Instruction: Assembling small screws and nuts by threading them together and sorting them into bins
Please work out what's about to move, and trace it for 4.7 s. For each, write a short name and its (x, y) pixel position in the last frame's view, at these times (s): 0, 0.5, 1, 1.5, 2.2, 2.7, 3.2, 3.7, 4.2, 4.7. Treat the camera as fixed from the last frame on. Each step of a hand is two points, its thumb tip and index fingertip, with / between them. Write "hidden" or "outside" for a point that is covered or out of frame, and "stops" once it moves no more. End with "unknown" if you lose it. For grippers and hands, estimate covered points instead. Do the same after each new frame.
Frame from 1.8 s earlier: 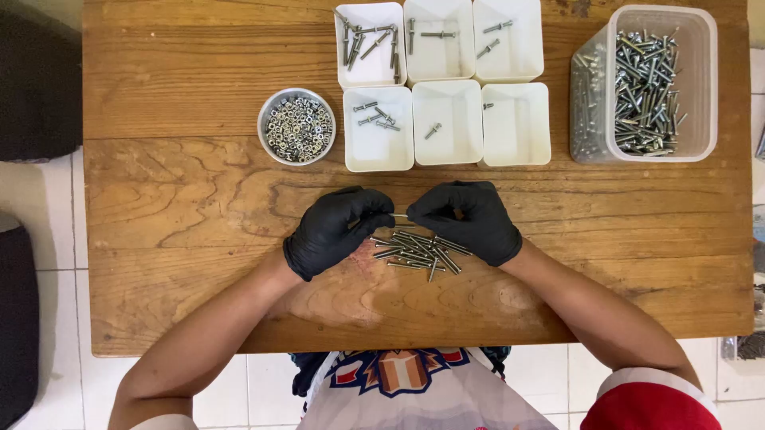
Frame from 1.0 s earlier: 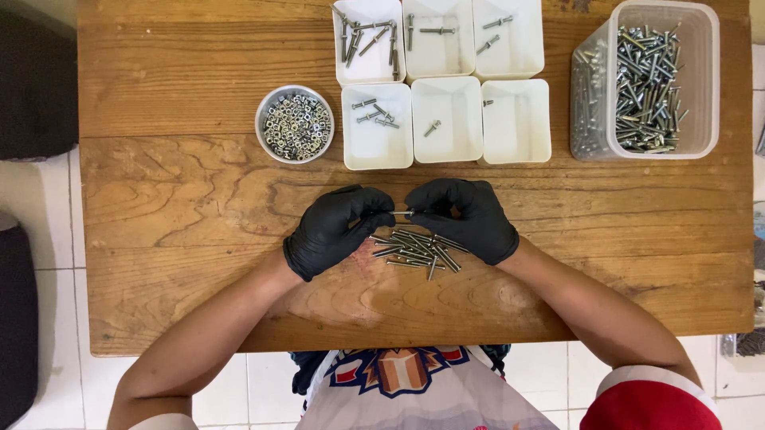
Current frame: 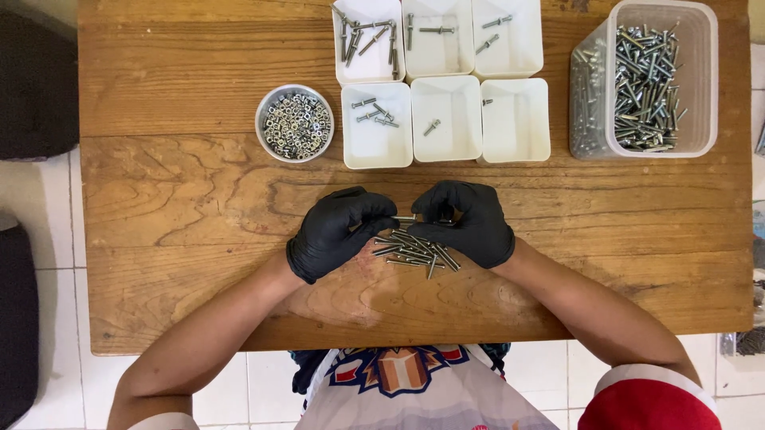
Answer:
long silver screw: (403, 217) (393, 207) (392, 206) (392, 202) (400, 209) (396, 206) (398, 204) (394, 198) stops
small silver hex nut: (415, 217) (405, 206) (403, 205) (399, 202) (412, 207) (407, 204) (407, 203) (402, 197) stops
left hand: (390, 218)/(394, 209) (384, 209)/(385, 202) (381, 208)/(384, 200) (379, 196)/(380, 195) (387, 210)/(389, 202) (372, 215)/(378, 203) (371, 211)/(379, 202) (373, 207)/(378, 196) (369, 205)/(378, 194) (368, 204)/(375, 194)
right hand: (427, 206)/(426, 215) (408, 226)/(417, 212) (420, 226)/(431, 227) (415, 230)/(432, 229) (420, 208)/(414, 190) (429, 204)/(415, 179) (430, 212)/(414, 213) (429, 214)/(421, 211) (433, 196)/(416, 191) (426, 216)/(413, 203)

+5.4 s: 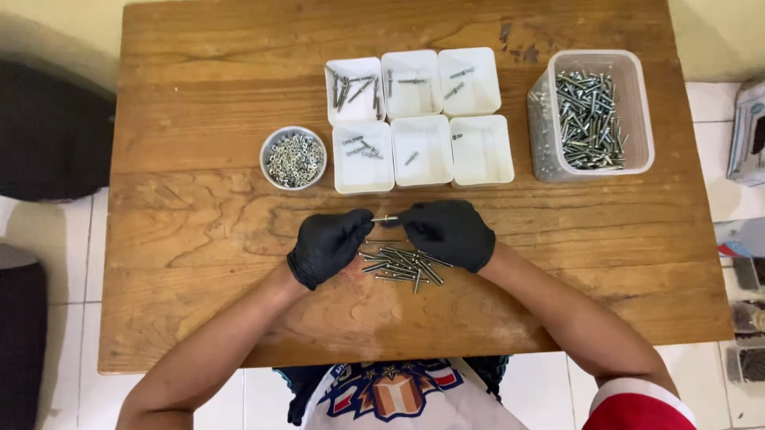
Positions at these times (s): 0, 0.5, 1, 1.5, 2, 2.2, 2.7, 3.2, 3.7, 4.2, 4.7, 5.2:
left hand: (360, 227)/(366, 218) (366, 233)/(373, 219) (362, 226)/(369, 215) (364, 234)/(375, 220) (364, 233)/(374, 219) (364, 229)/(374, 215) (364, 231)/(373, 218) (367, 228)/(375, 216) (374, 227)/(378, 208) stops
right hand: (406, 233)/(399, 217) (410, 224)/(387, 201) (418, 226)/(397, 211) (417, 222)/(394, 205) (412, 224)/(389, 210) (412, 226)/(388, 212) (412, 227)/(390, 207) (401, 229)/(389, 212) (404, 219)/(396, 215) (397, 226)/(390, 218) (396, 223)/(390, 214) (398, 217)/(388, 210)

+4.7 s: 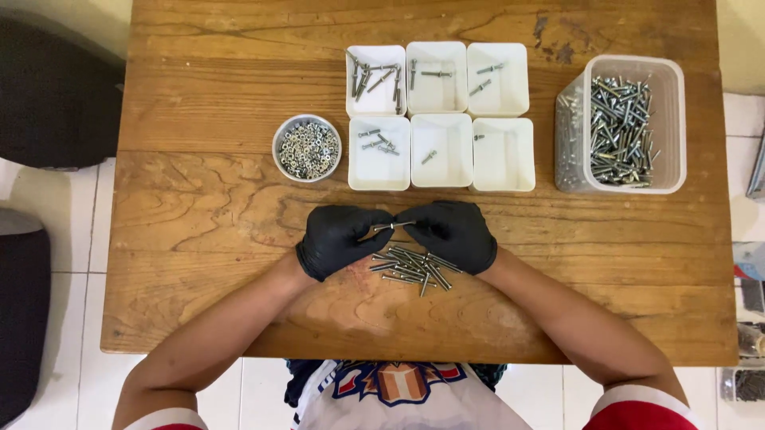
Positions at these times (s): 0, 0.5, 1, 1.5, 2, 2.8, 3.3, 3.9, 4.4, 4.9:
small silver hex nut: (392, 225) (392, 224) (391, 226) (393, 224) (393, 225) (406, 217) (401, 220) (403, 221) hidden hidden
left hand: (388, 227)/(387, 219) (389, 224)/(388, 215) (384, 225)/(384, 217) (387, 225)/(389, 216) (386, 225)/(387, 218) (396, 219)/(398, 208) (395, 221)/(396, 212) (399, 224)/(396, 213) (398, 219)/(401, 208) (394, 223)/(402, 216)
right hand: (408, 224)/(403, 215) (410, 219)/(401, 211) (409, 222)/(403, 216) (410, 223)/(403, 209) (409, 224)/(403, 215) (410, 221)/(413, 209) (410, 223)/(407, 212) (409, 226)/(408, 211) (413, 230)/(407, 204) (353, 65)/(338, 30)

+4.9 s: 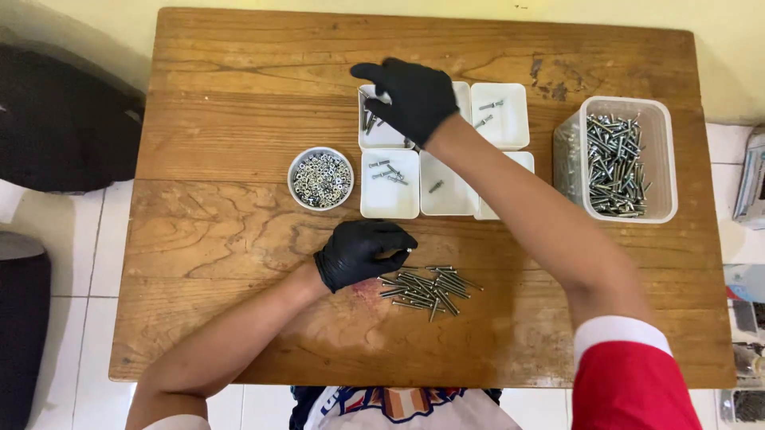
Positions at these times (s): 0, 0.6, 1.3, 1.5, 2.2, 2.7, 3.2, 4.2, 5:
long screw with nut: hidden hidden (435, 243) (425, 245) (402, 176) (385, 127) hidden hidden hidden
plain silver screw: hidden hidden (405, 267) (405, 267) (405, 267) (405, 267) (405, 267) (414, 256) (406, 251)
right hand: (368, 102)/(356, 71) (428, 187)/(431, 177) (431, 245)/(431, 228) (424, 247)/(423, 231) (422, 255)/(416, 246) (394, 115)/(386, 106) (430, 245)/(421, 231) (432, 265)/(424, 257) (425, 257)/(417, 247)

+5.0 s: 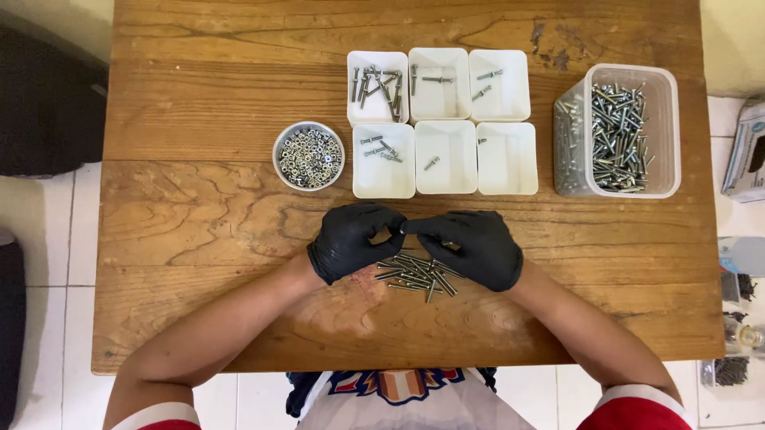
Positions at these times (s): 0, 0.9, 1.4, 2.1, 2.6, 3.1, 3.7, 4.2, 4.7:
medium screw with nut: (438, 79) (437, 70) (423, 231) (407, 231) (419, 149) (431, 68) stops
shorter screw with nut: (480, 92) (480, 92) (480, 92) (480, 92) (480, 92) (480, 92) hidden hidden (406, 229)
left hand: (406, 232)/(398, 228) (403, 242)/(397, 229) (402, 243)/(398, 230) (402, 245)/(392, 225) (402, 237)/(398, 221) (387, 229)/(399, 226) (388, 228)/(397, 227) (400, 237)/(397, 219) (397, 238)/(394, 216)
right hand: (422, 238)/(414, 228) (442, 79)/(448, 70) (439, 226)/(430, 217) (413, 233)/(410, 215) (434, 182)/(439, 167) (495, 67)/(493, 55) (485, 105)/(486, 93) (422, 230)/(413, 221) (409, 226)/(412, 203)

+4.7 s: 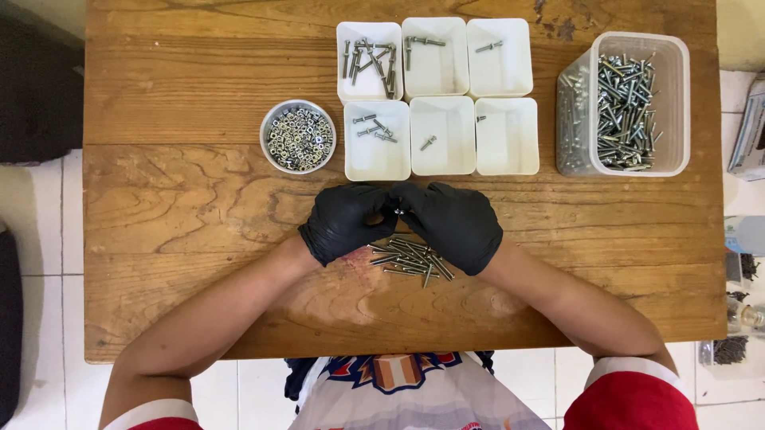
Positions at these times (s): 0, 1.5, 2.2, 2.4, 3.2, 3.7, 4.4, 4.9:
shorter screw with nut: (403, 213) (473, 53) stops
small silver hex nut: hidden (316, 141) hidden hidden hidden (422, 212) (422, 211) (430, 203)
right hand: (406, 209)/(408, 186) (321, 135)/(318, 137) (380, 173)/(383, 166) (434, 207)/(422, 201) (430, 207)/(430, 197) (428, 210)/(424, 204) (425, 212)/(421, 202) (426, 203)/(427, 199)

